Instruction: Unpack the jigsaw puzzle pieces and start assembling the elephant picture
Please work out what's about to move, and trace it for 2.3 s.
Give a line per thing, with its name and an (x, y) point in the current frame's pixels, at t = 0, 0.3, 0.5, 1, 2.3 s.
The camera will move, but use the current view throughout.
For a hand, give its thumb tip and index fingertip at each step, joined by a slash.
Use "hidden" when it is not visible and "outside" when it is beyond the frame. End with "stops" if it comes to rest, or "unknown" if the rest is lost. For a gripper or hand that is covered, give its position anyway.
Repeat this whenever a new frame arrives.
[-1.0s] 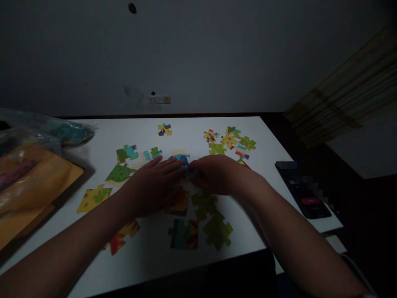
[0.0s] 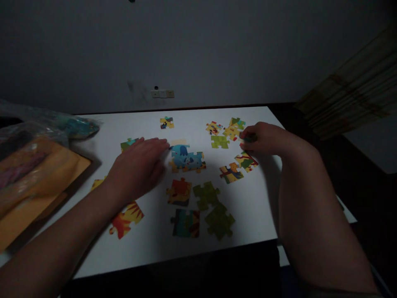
green puzzle piece: (250, 137) (248, 140) (246, 140) (251, 137) (238, 128)
left hand: (159, 163)/(170, 148) (182, 197)/(188, 195) (182, 196)/(188, 194) (180, 197)/(185, 199) (175, 183)/(179, 162)
right hand: (242, 146)/(241, 139) (241, 148)/(240, 144) (240, 150)/(236, 146) (259, 144)/(249, 140) (234, 131)/(235, 125)

